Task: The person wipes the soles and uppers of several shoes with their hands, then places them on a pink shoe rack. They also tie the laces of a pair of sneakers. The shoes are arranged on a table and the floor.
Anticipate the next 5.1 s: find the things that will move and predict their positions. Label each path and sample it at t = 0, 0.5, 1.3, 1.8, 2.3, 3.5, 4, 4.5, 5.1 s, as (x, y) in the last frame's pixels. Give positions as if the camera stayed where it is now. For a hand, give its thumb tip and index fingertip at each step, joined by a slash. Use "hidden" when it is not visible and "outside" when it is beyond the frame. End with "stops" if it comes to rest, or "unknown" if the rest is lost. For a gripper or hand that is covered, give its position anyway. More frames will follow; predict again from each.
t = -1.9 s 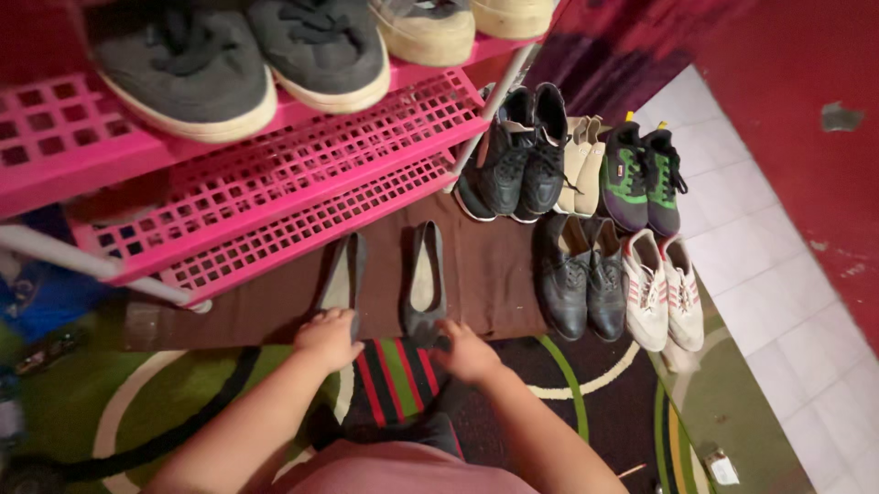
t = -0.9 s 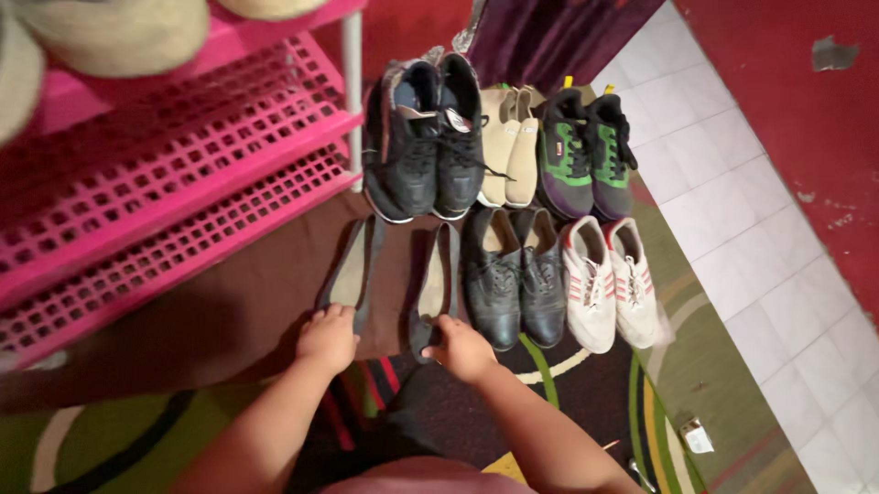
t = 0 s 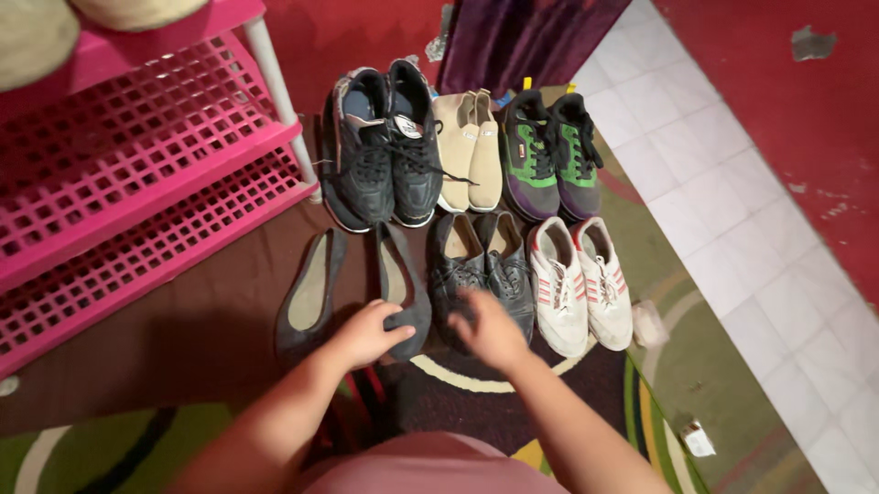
grey wedge ballet shoe: (401, 291) (373, 281) (341, 363) (356, 477) outside outside outside outside outside
left hand: (412, 333)/(404, 314) (377, 343)/(378, 312) (319, 412)/(331, 379) outside/(323, 484) outside outside outside outside outside
right hand: (448, 316)/(459, 286) (437, 320)/(456, 278) (438, 411)/(492, 375) (447, 466)/(481, 435) outside outside outside outside outside

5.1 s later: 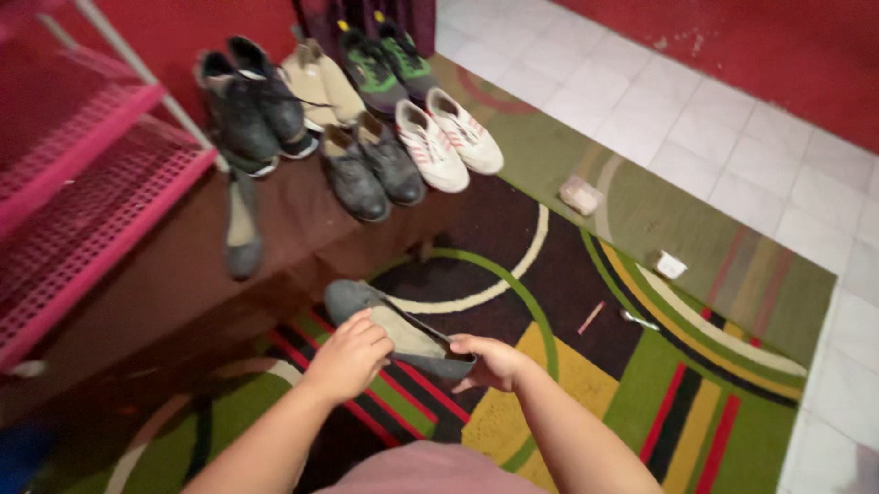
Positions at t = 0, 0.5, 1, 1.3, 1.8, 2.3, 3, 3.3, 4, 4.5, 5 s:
grey wedge ballet shoe: (401, 333) (254, 375) (215, 453) (278, 441) (375, 449) (503, 467) (517, 486) outside outside outside outside
left hand: (387, 364)/(386, 353) (253, 415)/(248, 415) (193, 468)/(209, 443) (258, 459)/(281, 439) (355, 452)/(383, 448) (493, 462)/(487, 436) outside/(487, 447) outside/(468, 480) outside/(264, 489) outside/(255, 493) outside
right hand: (455, 343)/(440, 343) (275, 425)/(301, 387) outside outside/(202, 479) outside/(471, 431) (626, 438)/(661, 388) (628, 460)/(662, 400) outside/(528, 443) (400, 473)/(431, 413) outside/(347, 419) (402, 478)/(392, 466)

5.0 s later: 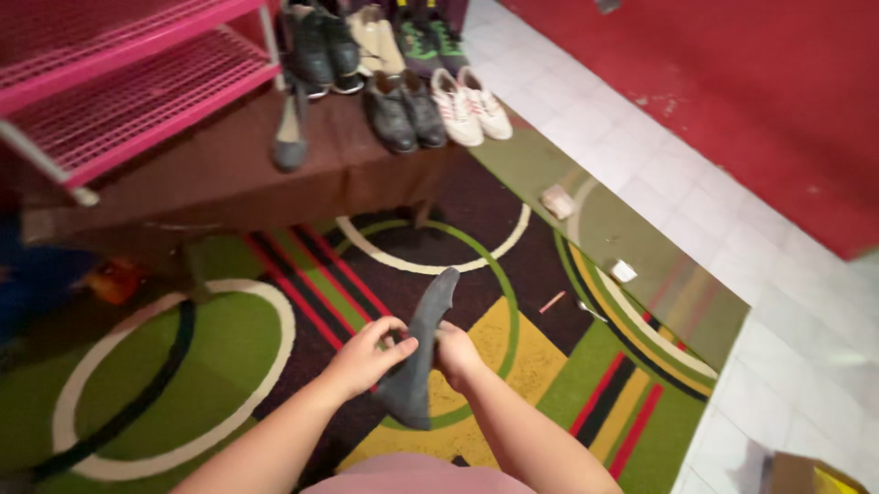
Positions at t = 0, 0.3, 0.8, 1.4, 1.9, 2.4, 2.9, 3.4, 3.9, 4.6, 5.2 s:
grey wedge ballet shoe: (418, 350) (459, 348) (473, 352) (472, 347) (429, 355) (301, 362) (213, 352) (210, 156) (203, 142) (226, 174) (244, 186)
left hand: (414, 346)/(405, 337) (447, 346)/(453, 349) (470, 348)/(473, 367) (465, 345)/(476, 353) (401, 353)/(426, 369) (220, 367)/(258, 376) (114, 371)/(172, 369) (121, 276)/(161, 289) (133, 216)/(164, 234) (164, 191)/(187, 211) (151, 193)/(170, 214)
right hand: (424, 331)/(414, 327) (456, 327)/(453, 327) (531, 322)/(568, 280) (541, 336)/(559, 295) (485, 345)/(494, 303) (358, 313)/(359, 321) (258, 302)/(264, 315) (226, 134)/(250, 134) (201, 141)/(210, 123) (234, 155)/(226, 182) (240, 227)/(264, 186)

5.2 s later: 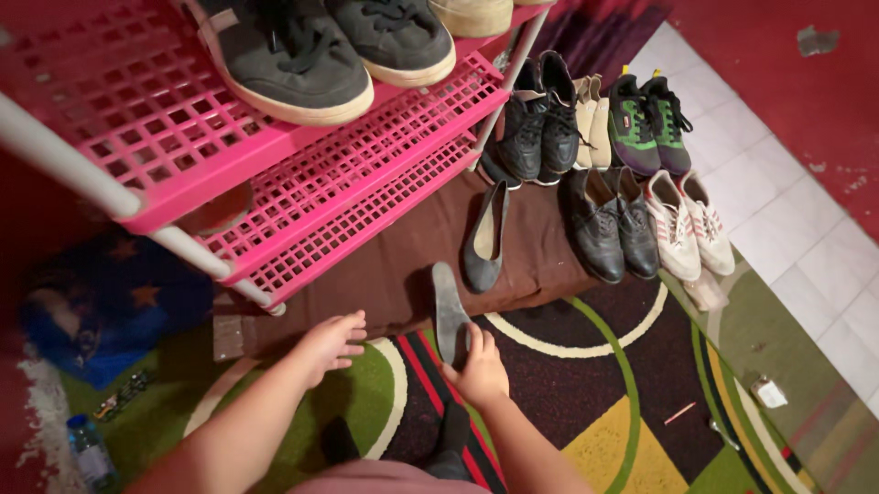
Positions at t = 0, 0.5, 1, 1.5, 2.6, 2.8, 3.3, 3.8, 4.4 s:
grey wedge ballet shoe: (449, 316) (449, 305) (449, 247) (386, 228) (264, 245) (258, 252) (256, 246) (243, 214) (204, 115)
black sneaker with white stripes: (282, 58) (282, 58) (282, 58) (282, 58) (282, 58) (162, 40) (264, 53) (279, 63) (279, 63)
left hand: (359, 315)/(362, 324) (356, 306)/(360, 313) (290, 253)/(280, 225) (238, 225)/(191, 184) (210, 221)/(97, 183) (205, 227)/(110, 208) (214, 221)/(150, 206) (184, 185)/(114, 180) (149, 63)/(121, 95)
right hand: (442, 369)/(472, 321) (449, 338)/(471, 321) (513, 264)/(437, 270) (452, 214)/(377, 248) (286, 173)/(269, 181) (218, 160)/(175, 85) (331, 144)/(292, 81) (296, 181)/(286, 107) (206, 235)/(188, 105)

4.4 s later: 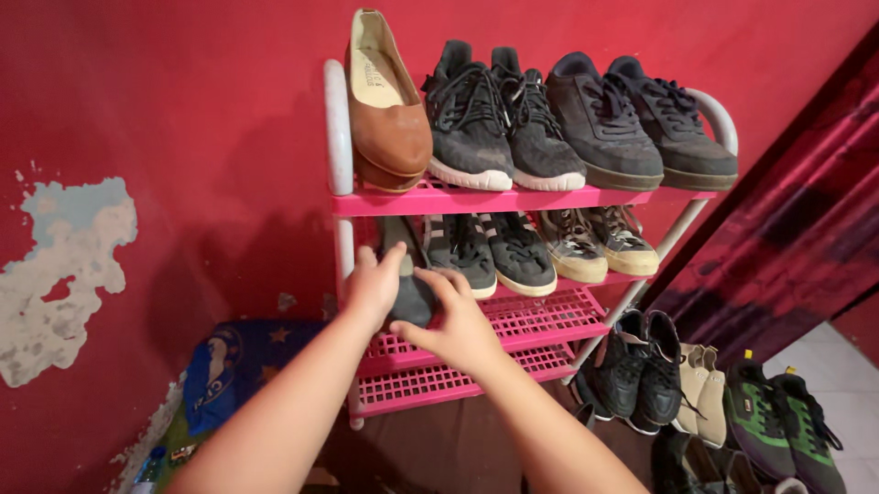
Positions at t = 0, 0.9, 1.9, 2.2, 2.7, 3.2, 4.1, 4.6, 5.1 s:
grey wedge ballet shoe: (540, 472) (540, 472) (540, 472) (540, 472) (540, 472) (729, 428) outside outside outside
left hand: (402, 247)/(377, 255) (395, 257)/(377, 241) (490, 442)/(496, 400) outside/(520, 472) outside/(556, 493) outside outside/(555, 492) outside/(568, 493) (603, 490)/outside
right hand: (394, 332)/(417, 271) (391, 310)/(410, 267) (490, 426)/(510, 407) outside outside outside outside outside outside

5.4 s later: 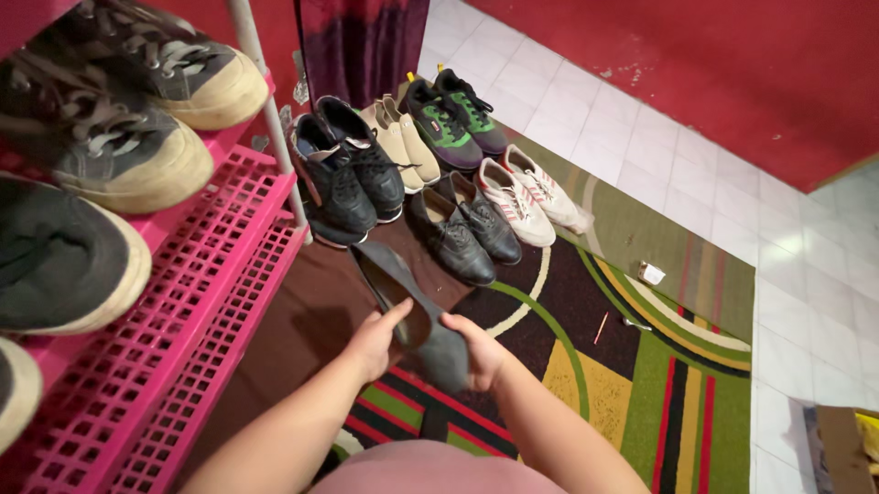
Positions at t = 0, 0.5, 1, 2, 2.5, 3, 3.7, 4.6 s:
grey wedge ballet shoe: (411, 314) (384, 314) (387, 324) (502, 400) (550, 431) (503, 470) outside outside
left hand: (404, 302)/(412, 307) (375, 309)/(368, 304) (381, 323)/(377, 315) (499, 387)/(512, 393) (536, 413)/(551, 419) (499, 461)/(504, 453) outside outside
right hand: (449, 316)/(416, 338) (421, 302)/(453, 255) (469, 327)/(502, 279) (553, 464)/(542, 426) (585, 474)/(569, 427) (545, 460)/(562, 403) outside outside

